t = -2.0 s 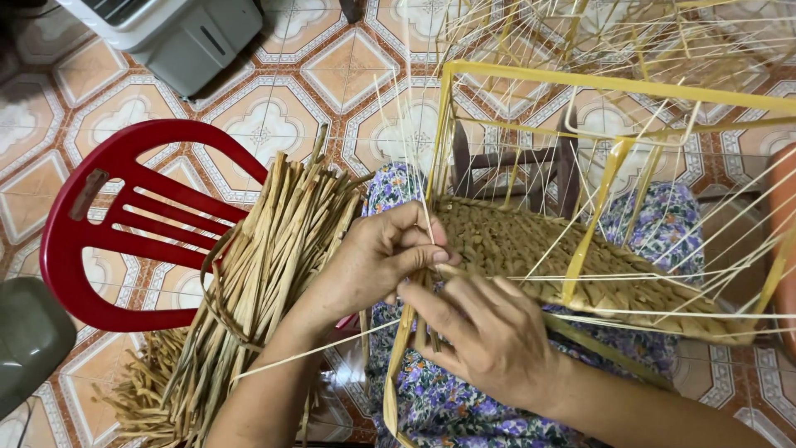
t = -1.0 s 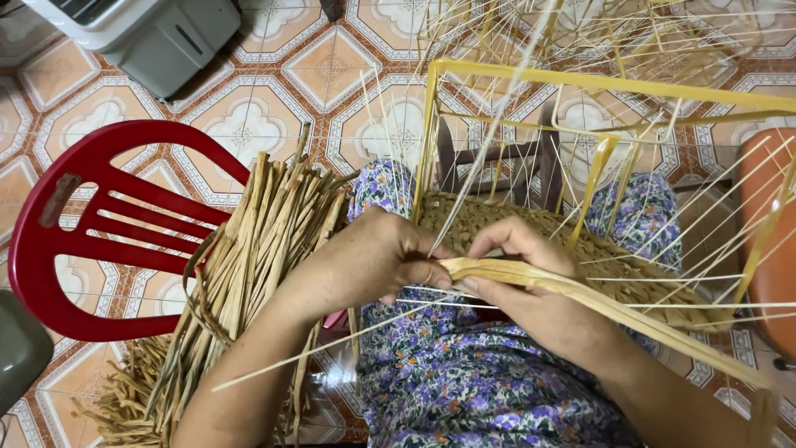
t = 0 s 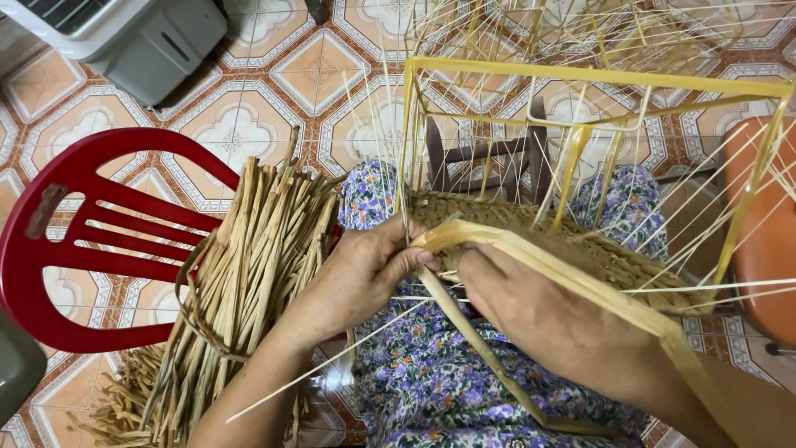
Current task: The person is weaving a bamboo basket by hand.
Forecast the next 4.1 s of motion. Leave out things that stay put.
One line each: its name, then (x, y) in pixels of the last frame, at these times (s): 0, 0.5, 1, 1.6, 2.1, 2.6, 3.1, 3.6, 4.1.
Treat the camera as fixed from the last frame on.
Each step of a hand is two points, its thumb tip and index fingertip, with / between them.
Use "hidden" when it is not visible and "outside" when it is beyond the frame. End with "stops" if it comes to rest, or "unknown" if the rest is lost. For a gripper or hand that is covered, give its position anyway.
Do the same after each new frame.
flat golden weaving strand: (597, 292) (656, 262) (685, 212) (660, 289) (622, 334) (621, 330) (560, 329) (508, 328) (485, 405)
rounded greenish-tan weaving strand: (504, 376) (520, 390) (514, 376) (513, 374) (515, 371) (517, 373) (502, 305) (618, 163) (615, 170)
left hand: (428, 251)/(429, 247) (431, 264)/(433, 265) (436, 269)/(438, 271) (437, 250)/(438, 267) (437, 238)/(431, 236) (440, 248)/(433, 244) (439, 249)/(440, 248) (449, 257)/(445, 264) (455, 256)/(451, 263)
right hand: (468, 284)/(477, 274) (457, 288)/(462, 273) (454, 227)/(475, 216) (463, 276)/(469, 252) (461, 289)/(472, 279) (473, 294)/(476, 275) (518, 316)/(513, 295) (492, 303)/(491, 267) (504, 310)/(497, 295)

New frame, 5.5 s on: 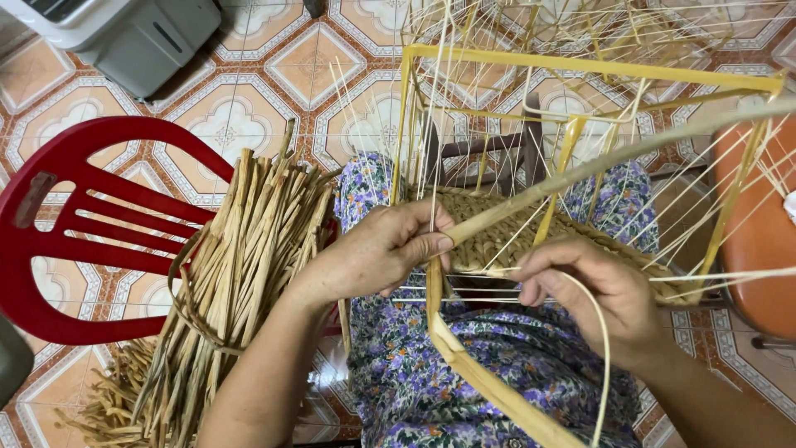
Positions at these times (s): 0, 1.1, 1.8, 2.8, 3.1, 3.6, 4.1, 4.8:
flat golden weaving strand: (498, 392) (478, 385) (506, 380) (645, 301) (647, 267) (604, 156) (737, 324) (734, 305)
rounded greenish-tan weaving strand: (609, 159) (671, 269) (631, 266) (543, 273) (519, 274) (524, 301) stops
left hand: (451, 242)/(452, 246) (465, 246)/(467, 249) (464, 248)/(453, 242) (482, 263)/(482, 262) (472, 255)/(475, 256) (469, 239)/(473, 244) (489, 250)/(491, 249) (496, 271)/(485, 251)
right hand: (541, 286)/(525, 278) (522, 233)/(519, 203) (495, 299)/(505, 274) (561, 254)/(539, 247) (603, 253)/(562, 233) (556, 272)/(537, 256) (540, 274)/(544, 253) (530, 321)/(545, 284)

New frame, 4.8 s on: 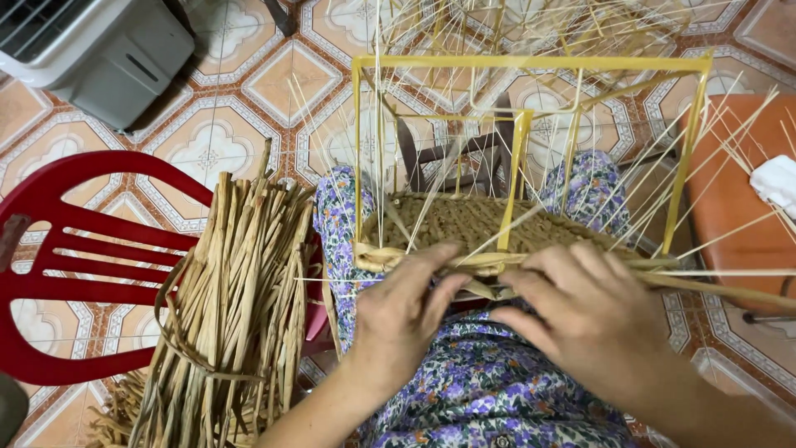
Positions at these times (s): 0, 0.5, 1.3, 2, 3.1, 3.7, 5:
flat golden weaving strand: (684, 284) (568, 291) (494, 377) (498, 382) (552, 336) (537, 328) (466, 111)
rounded greenish-tan weaving strand: (495, 294) (556, 254) (579, 180) (576, 178) (518, 263) (527, 280) (500, 277)
left hand: (462, 272)/(450, 253) (471, 270)/(472, 258) (456, 260)/(458, 261) (456, 263)/(458, 262) (478, 247)/(480, 248) (468, 262)/(438, 262) (475, 258)/(465, 261)
right hand: (502, 317)/(513, 279) (568, 281)/(560, 259) (476, 291)/(453, 285) (508, 331)/(505, 327) (527, 285)/(525, 269) (531, 307)/(515, 276) (485, 241)/(471, 221)

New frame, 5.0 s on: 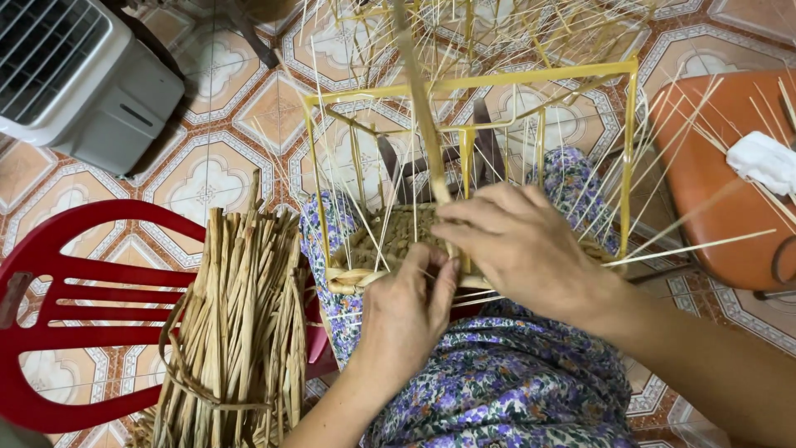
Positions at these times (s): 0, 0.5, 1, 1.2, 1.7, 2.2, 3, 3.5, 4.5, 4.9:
woven basket with yellow wire frame: (470, 189) (471, 191) (478, 194) (479, 190) (485, 203) (481, 195) (473, 192) stops
flat golden weaving strand: (425, 124) (468, 157) (527, 186) (518, 206) (569, 238) (605, 248) (506, 276) (510, 279) (498, 271) (525, 288)
rounded greenish-tan weaving strand: (479, 283) (537, 278) (564, 305) (566, 302) (574, 316) (570, 322) (540, 311) (523, 305) (542, 318) (549, 324)
left hand: (453, 266)/(443, 270) (453, 253)/(457, 251) (471, 299)/(461, 256) (471, 288)/(464, 252) (476, 294)/(469, 251) (475, 286)/(473, 250) (465, 300)/(468, 261) (461, 302)/(470, 252) (465, 300)/(470, 263) (462, 299)/(475, 252)
right hand: (460, 248)/(444, 230) (501, 198)/(495, 184) (562, 223)/(552, 223) (565, 257)/(561, 264) (616, 278)/(603, 289) (672, 276)/(646, 285) (500, 317)/(457, 277) (518, 279)/(493, 251) (483, 298)/(459, 284) (541, 284)/(535, 277)

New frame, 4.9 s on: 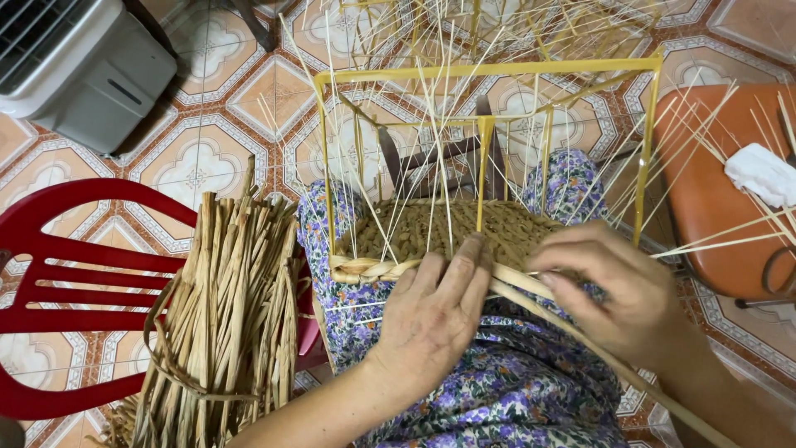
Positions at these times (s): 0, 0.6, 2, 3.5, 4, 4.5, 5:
flat golden weaving strand: (529, 284) (610, 346) (533, 367) (545, 371) (545, 371) (545, 371) (618, 369)
rounded greenish-tan weaving strand: (553, 320) (559, 254) (533, 275) (514, 274) (530, 276) (552, 269) (578, 277)
slender tan weaving strand: hidden hidden hidden (210, 268) (166, 244) (538, 335) (587, 258)
left hand: (466, 292)/(481, 245) (484, 265)/(479, 271) (504, 268)/(513, 269) (233, 257)/(229, 256) (165, 225)/(172, 220) (511, 335)/(516, 306) (517, 272)/(510, 270)
right hand: (546, 279)/(541, 273) (565, 273)/(550, 268) (552, 285)/(549, 275) (542, 315)/(516, 291) (564, 301)/(536, 278) (599, 341)/(586, 289) (764, 325)/(734, 297)

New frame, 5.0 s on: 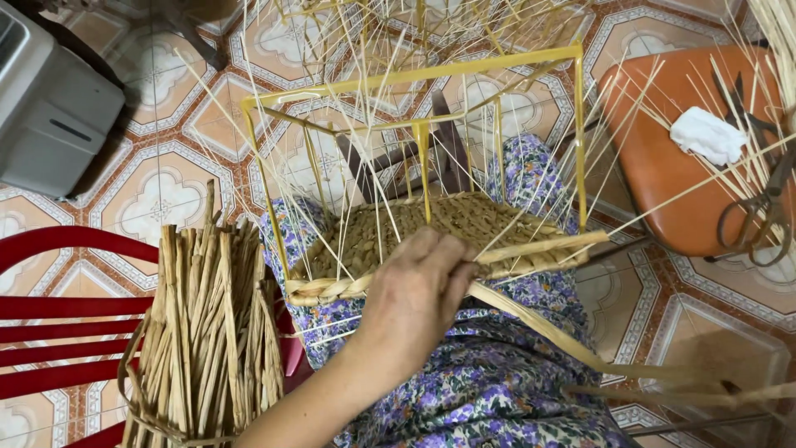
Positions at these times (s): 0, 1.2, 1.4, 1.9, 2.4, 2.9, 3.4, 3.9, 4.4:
flat golden weaving strand: (578, 351) (534, 356) (522, 363) (581, 175) (600, 167) (605, 173) (603, 178) (609, 212) (647, 254)
rounded greenish-tan weaving strand: (529, 266) (494, 267) (488, 268) (483, 270) (483, 352) (481, 362) (479, 363) (526, 323) (499, 297)
slender tan weaving strand: (535, 246) (470, 272) (518, 240) (516, 305) (514, 374) (517, 378) (512, 379) (543, 367) (532, 359)
left hand: (472, 269)/(464, 268) (435, 261)/(428, 271) (440, 256)/(437, 258) (458, 265)/(459, 262) (456, 262)/(460, 263) (455, 262)/(459, 259) (457, 266)/(458, 266) (471, 268)/(473, 264) (479, 257)/(485, 256)
right hand: (708, 287)/(678, 264) (476, 289)/(465, 271) (518, 343)/(479, 336) (513, 272)/(501, 249) (507, 299)/(488, 279) (484, 315)/(472, 294) (478, 313)/(473, 320) (529, 307)/(529, 286) (503, 298)/(502, 264)

